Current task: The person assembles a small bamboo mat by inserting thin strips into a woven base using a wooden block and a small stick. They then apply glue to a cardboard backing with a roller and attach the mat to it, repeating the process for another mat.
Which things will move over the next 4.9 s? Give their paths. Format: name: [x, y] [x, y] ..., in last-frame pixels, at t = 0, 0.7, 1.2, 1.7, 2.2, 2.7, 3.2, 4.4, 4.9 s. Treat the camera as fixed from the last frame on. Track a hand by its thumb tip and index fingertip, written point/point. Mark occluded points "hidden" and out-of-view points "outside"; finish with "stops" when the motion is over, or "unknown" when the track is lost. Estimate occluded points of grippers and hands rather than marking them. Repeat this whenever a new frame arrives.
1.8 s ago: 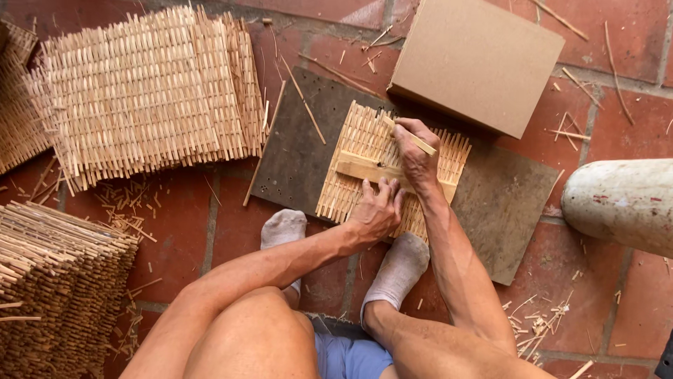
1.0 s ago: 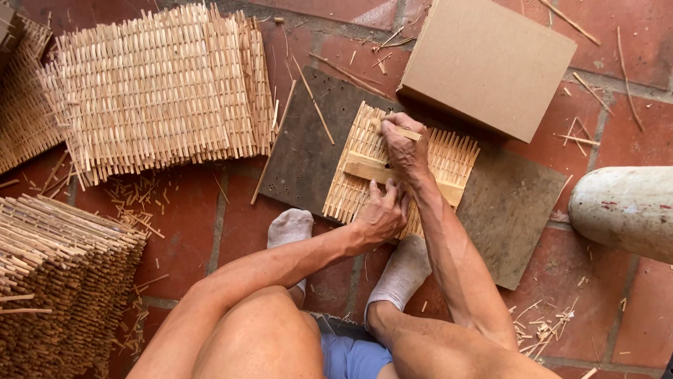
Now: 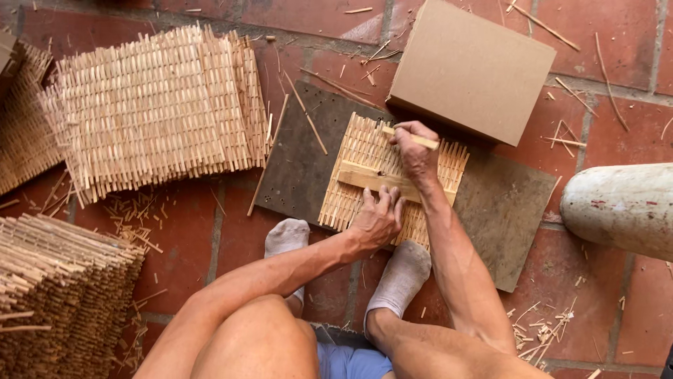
small flat bamboo stick: [411, 138] [429, 153] [425, 155] [475, 173] [487, 173] [492, 172] [477, 162] [391, 127] [484, 297]
right hand: [398, 128]/[392, 127] [416, 145]/[412, 144] [414, 147]/[409, 147] [464, 164]/[460, 161] [469, 166]/[463, 167] [478, 161]/[472, 161] [463, 149]/[462, 159] [390, 128]/[382, 121] [463, 273]/[460, 278]

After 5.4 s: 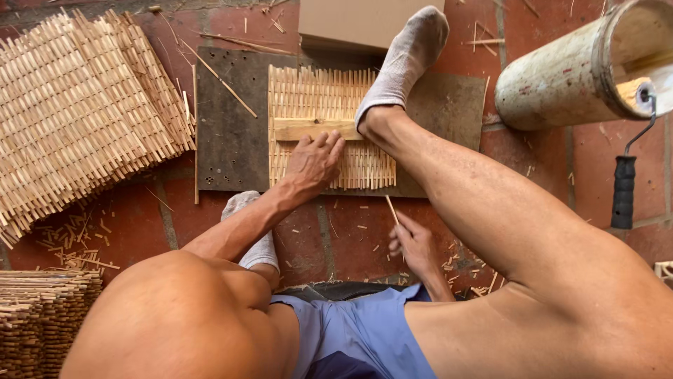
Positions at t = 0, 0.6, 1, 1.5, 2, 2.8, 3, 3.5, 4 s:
small flat bamboo stick: [395, 219] [377, 214] [385, 223] [380, 211] [379, 200] [361, 206] [363, 206] [349, 204] [340, 211]
left hand: [332, 162]/[340, 135] [330, 180]/[334, 133] [328, 175]/[335, 130] [325, 173]/[335, 133] [322, 167]/[334, 136] [317, 139]/[336, 135] [322, 136]/[336, 135] [321, 131]/[334, 140] [327, 127]/[334, 138]
right hand: [386, 191]/[381, 181] [377, 212]/[376, 210] [386, 222]/[381, 211] [376, 212]/[379, 201] [378, 207]/[379, 203] [361, 206]/[361, 203] [364, 206]/[363, 202] [347, 204]/[348, 203] [341, 210]/[341, 207]

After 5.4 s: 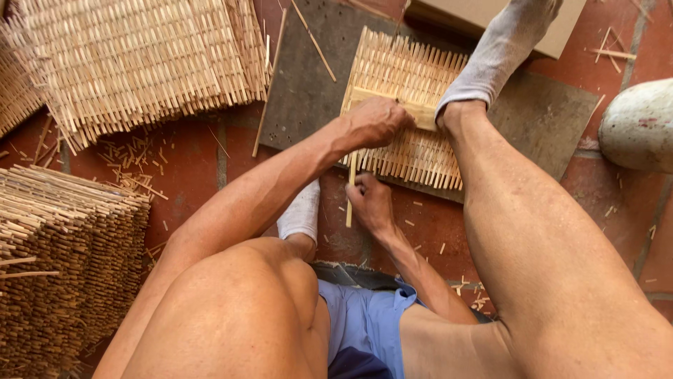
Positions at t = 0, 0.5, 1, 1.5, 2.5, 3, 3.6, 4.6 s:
flat wooden block: [405, 111] [407, 110] [406, 111] [405, 112] [402, 113] [396, 118] [396, 115] [388, 112]
small flat bamboo stick: [350, 189] [349, 190] [341, 189] [381, 205] [406, 217] [419, 217] [441, 213] [474, 275]
left hand: [403, 115]/[410, 123] [401, 116]/[405, 125] [400, 121]/[407, 127] [401, 117]/[400, 125] [404, 136]/[397, 131] [401, 155]/[405, 135] [400, 150]/[396, 133] [380, 121]/[376, 105]
right hand: [352, 186]/[354, 188] [350, 187]/[351, 191] [340, 183]/[343, 183] [377, 198]/[378, 195] [402, 202]/[404, 200] [412, 200]/[413, 203] [436, 204]/[435, 208] [558, 278]/[568, 277]

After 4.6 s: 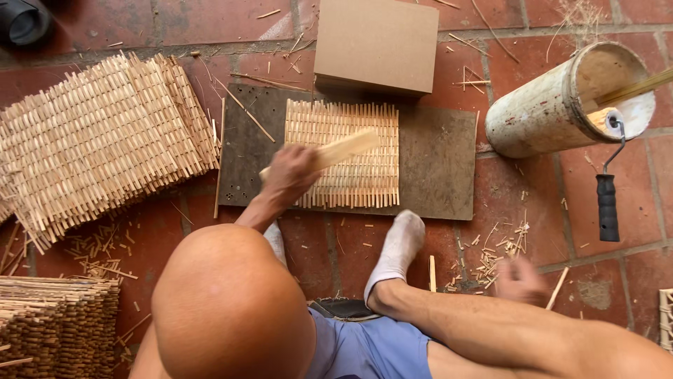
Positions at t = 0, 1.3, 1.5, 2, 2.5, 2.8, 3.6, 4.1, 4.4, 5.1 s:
flat wooden block: [322, 157] [215, 167] stops
glue roller with black handle: [606, 175] outside outside outside outside outside [462, 21] outside outside outside
left hand: [319, 166]/[312, 154] [269, 223]/[257, 209] [270, 225]/[260, 211] unknown
right hand: [505, 261]/[513, 258] [605, 147]/[615, 145] [629, 161]/[638, 163] [605, 171]/[625, 161] [622, 173]/[610, 172] [615, 181]/[591, 179] [474, 91]/[476, 76] [468, 54]/[469, 48] [432, 31]/[437, 24] [416, 8]/[417, 3]

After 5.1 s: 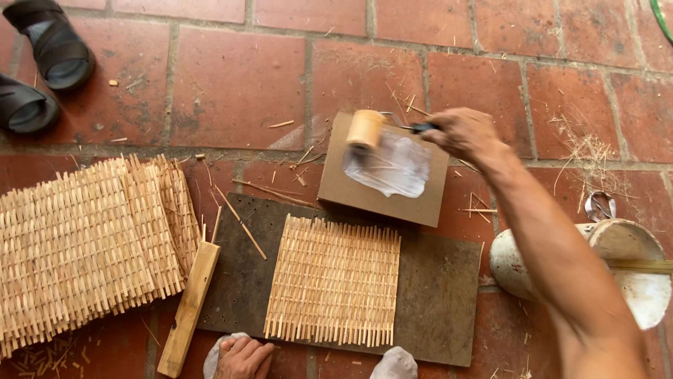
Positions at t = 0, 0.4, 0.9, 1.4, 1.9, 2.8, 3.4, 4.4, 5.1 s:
glue roller with black handle: [405, 127] [488, 138] [383, 130] [501, 184] [397, 174] [456, 235] [440, 242] [359, 145] [432, 197]
right hand: [425, 139]/[427, 131] [502, 145]/[505, 139] [408, 143]/[408, 134] [517, 198]/[520, 182] [422, 188]/[426, 181] [451, 252]/[458, 265] [440, 259]/[441, 267] [357, 168]/[362, 178] [449, 209]/[448, 197]

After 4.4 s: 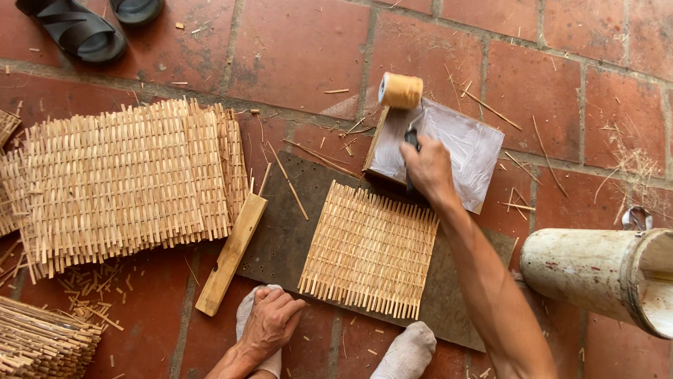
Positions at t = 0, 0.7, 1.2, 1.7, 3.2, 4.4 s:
glue roller with black handle: [411, 126] [475, 189] [490, 196] [513, 203] [410, 102] [520, 131]
left hand: [300, 312]/[301, 305] [297, 313]/[299, 306] [296, 316]/[297, 308] [294, 316]/[296, 308] [285, 321]/[289, 310] [284, 321]/[290, 311]
right hand: [405, 149]/[408, 160] [492, 203]/[491, 191] [504, 208]/[504, 196] [524, 214]/[525, 204] [430, 111]/[428, 108] [532, 139]/[537, 135]

